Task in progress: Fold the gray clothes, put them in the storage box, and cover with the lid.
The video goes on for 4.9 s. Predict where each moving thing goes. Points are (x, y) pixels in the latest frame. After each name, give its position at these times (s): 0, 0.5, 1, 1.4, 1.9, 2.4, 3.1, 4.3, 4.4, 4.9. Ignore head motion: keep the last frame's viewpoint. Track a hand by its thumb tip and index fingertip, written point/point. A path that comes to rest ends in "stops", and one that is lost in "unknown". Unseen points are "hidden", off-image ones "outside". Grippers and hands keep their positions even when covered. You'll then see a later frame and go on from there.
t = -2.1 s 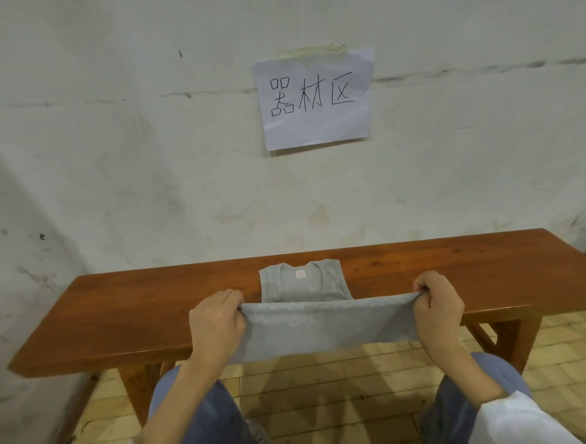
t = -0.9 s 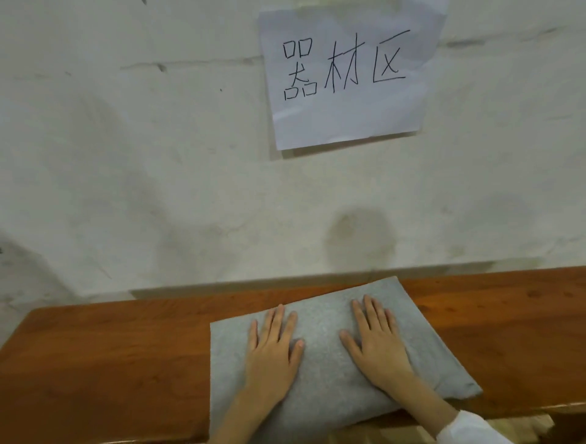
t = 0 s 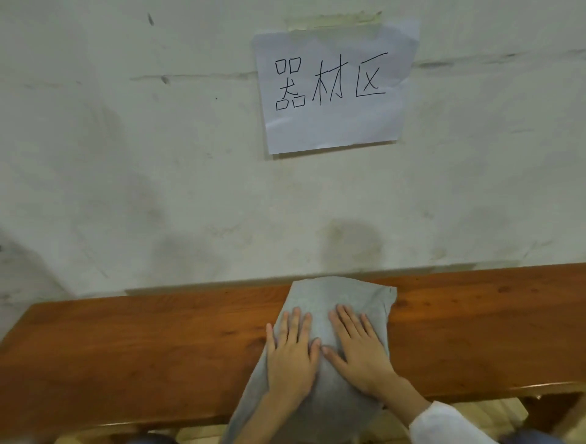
gray sleeveless shirt: (320, 357) (321, 368) (320, 375) (313, 417) (330, 279) (311, 361) (304, 360) (499, 433) outside outside
left hand: (316, 345)/(307, 330) (313, 375)/(302, 358) (311, 431)/(306, 352) (301, 402)/(298, 405) (270, 287)/(297, 267) (295, 400)/(303, 362) (244, 330)/(244, 340) (426, 385)/(418, 354) (500, 412)/(520, 417) outside
right hand: (325, 343)/(339, 324) (342, 372)/(346, 351) (355, 393)/(356, 364) (355, 395)/(366, 410) (377, 278)/(358, 255) (368, 366)/(355, 351) (336, 307)/(343, 292) (573, 440)/(553, 434) outside outside

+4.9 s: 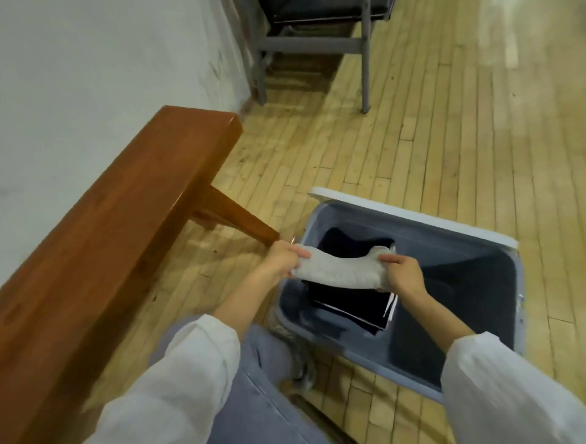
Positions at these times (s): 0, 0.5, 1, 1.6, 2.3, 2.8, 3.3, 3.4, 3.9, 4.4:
gray sleeveless shirt: (342, 269) (358, 251) (351, 259) (351, 260) (351, 260) hidden hidden hidden hidden hidden
white plastic box lid: (414, 217) (414, 217) (414, 217) (409, 211) (409, 239) (403, 291) (398, 284) stops
left hand: (293, 261)/(308, 256) (317, 262)/(326, 258) (328, 283)/(333, 255) (336, 187)/(342, 195) (299, 220)/(286, 220) (287, 299)/(273, 297) (288, 304)/(279, 298) (289, 304)/(279, 299) (301, 249)/(288, 250) (303, 247)/(291, 239)
right hand: (393, 266)/(376, 257) (387, 276)/(385, 257) (354, 267)/(361, 261) (355, 198)/(361, 197) (328, 248)/(338, 241) (318, 335)/(325, 320) (309, 287)/(316, 258) (310, 279)/(318, 254) (307, 269)/(316, 249) (308, 271)/(315, 249)

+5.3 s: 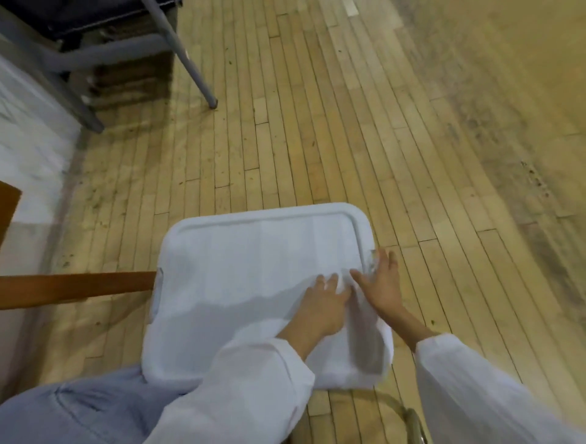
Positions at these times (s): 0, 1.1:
left hand: (335, 308)/(347, 281) (335, 306)/(332, 281)
right hand: (350, 272)/(378, 253) (365, 271)/(382, 253)

